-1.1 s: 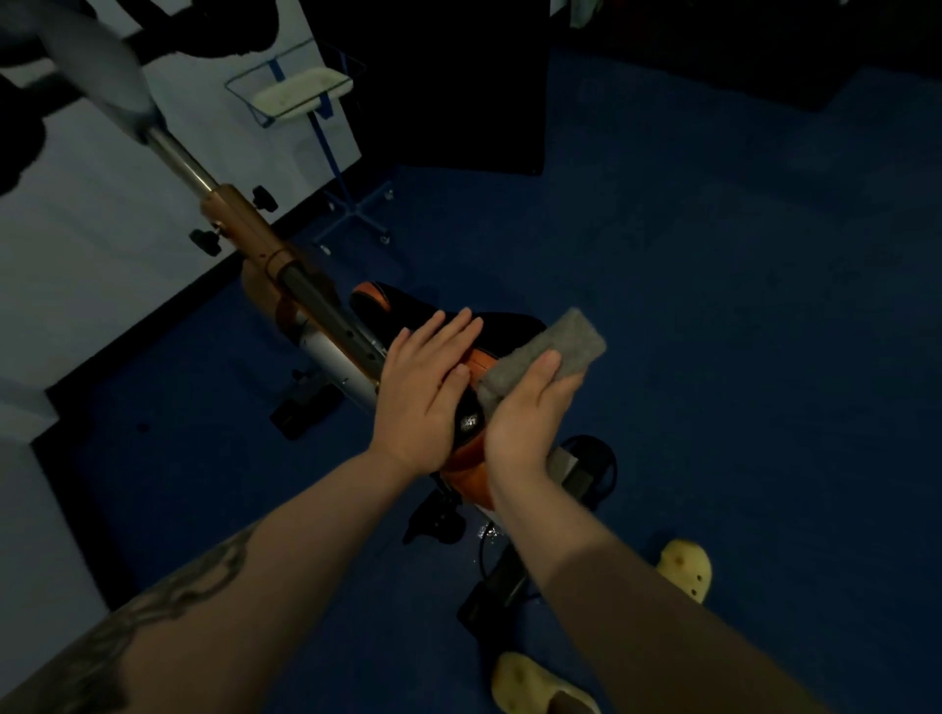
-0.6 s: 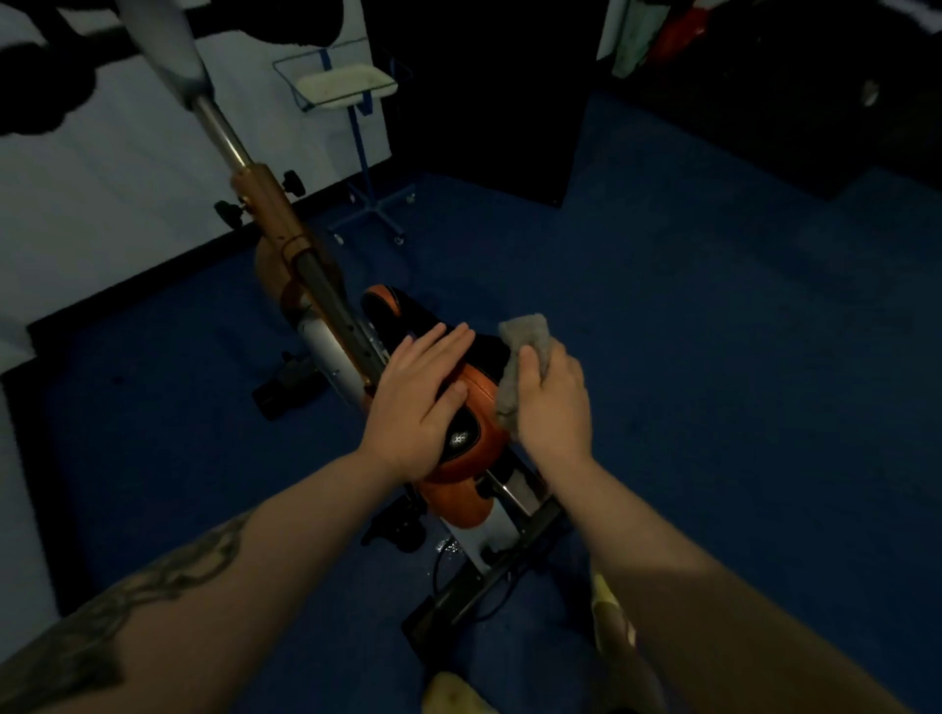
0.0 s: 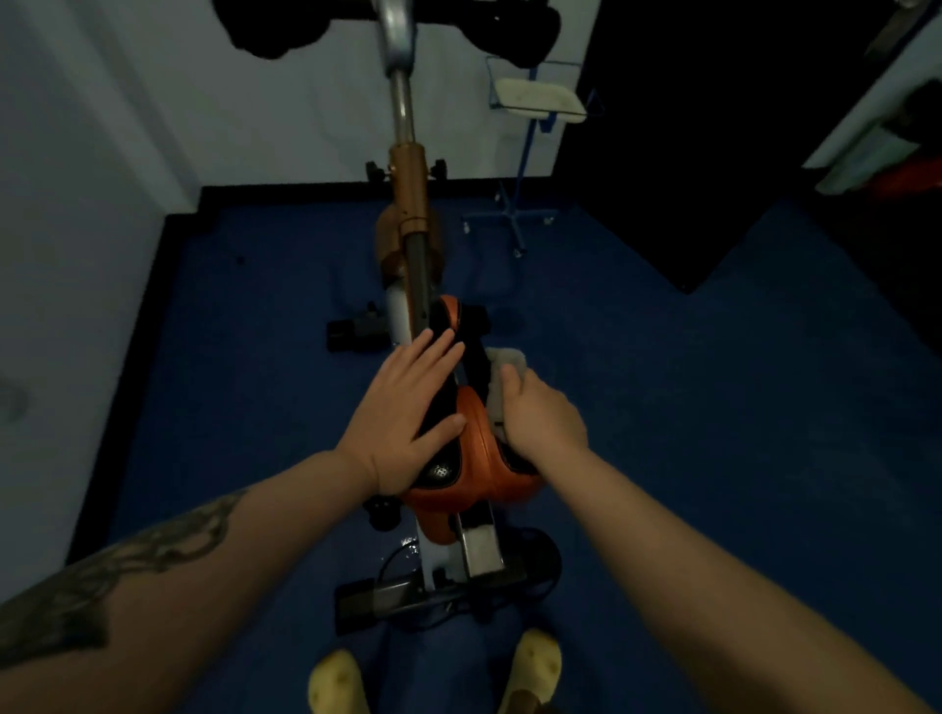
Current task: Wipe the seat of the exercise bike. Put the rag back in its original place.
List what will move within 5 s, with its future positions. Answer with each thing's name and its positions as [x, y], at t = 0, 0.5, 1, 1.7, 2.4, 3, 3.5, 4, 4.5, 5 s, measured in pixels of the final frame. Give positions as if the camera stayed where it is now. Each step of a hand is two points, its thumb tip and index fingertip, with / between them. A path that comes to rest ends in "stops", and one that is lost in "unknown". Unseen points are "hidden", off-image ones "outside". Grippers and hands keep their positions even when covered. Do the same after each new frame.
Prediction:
gray cloth rag: [505, 383] [484, 409] [471, 353] [429, 329] [437, 377] [420, 382] [465, 399] [444, 395] [499, 426] [760, 451]
left hand: [467, 411]/[459, 342] [426, 393]/[429, 380] [434, 389]/[428, 394] [442, 384]/[430, 395] [397, 441]/[401, 417] [397, 445]/[377, 415] [403, 443]/[394, 407] [388, 435]/[400, 396] [441, 433]/[433, 400] [752, 416]/[740, 407]
right hand: [506, 363]/[509, 378] [475, 411]/[501, 354] [463, 350]/[483, 357] [420, 340]/[412, 330] [431, 389]/[409, 377] [405, 383]/[388, 364] [468, 412]/[455, 359] [421, 430]/[416, 376] [504, 438]/[474, 404] [786, 393]/[709, 388]

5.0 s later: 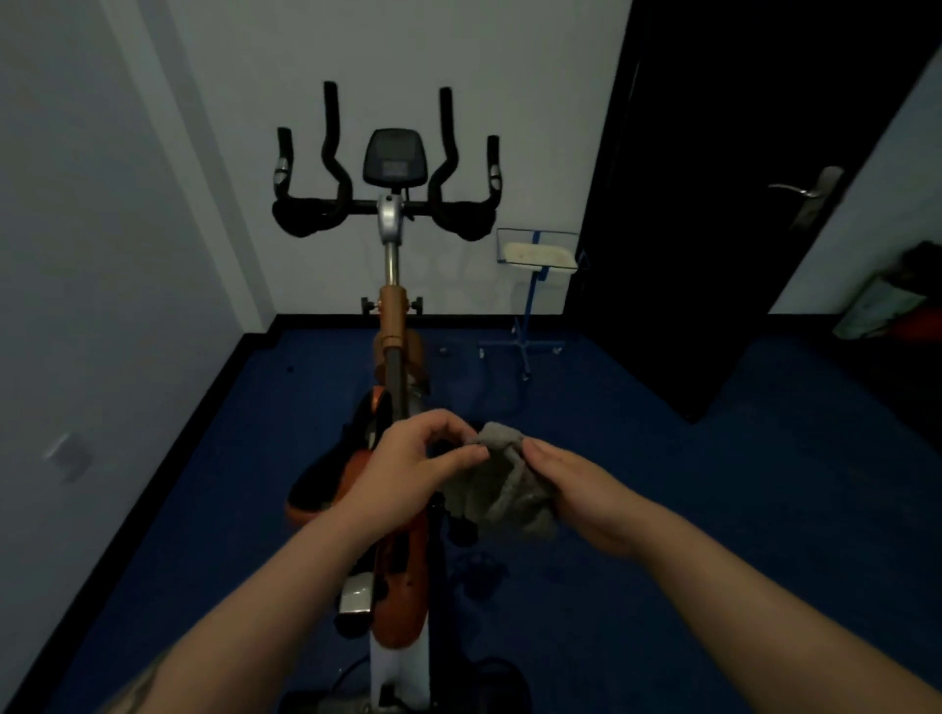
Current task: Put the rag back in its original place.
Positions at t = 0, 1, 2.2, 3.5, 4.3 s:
gray cloth rag: [500, 483] [561, 441] [719, 329] [637, 221] [587, 204]
left hand: [483, 452]/[477, 446] [617, 383]/[622, 381] [721, 335]/[721, 321] [582, 212]/[580, 213] [556, 201]/[554, 204]
right hand: [517, 441]/[485, 441] [611, 410]/[607, 393] [721, 304]/[711, 306] [636, 206]/[635, 205] [583, 195]/[584, 196]

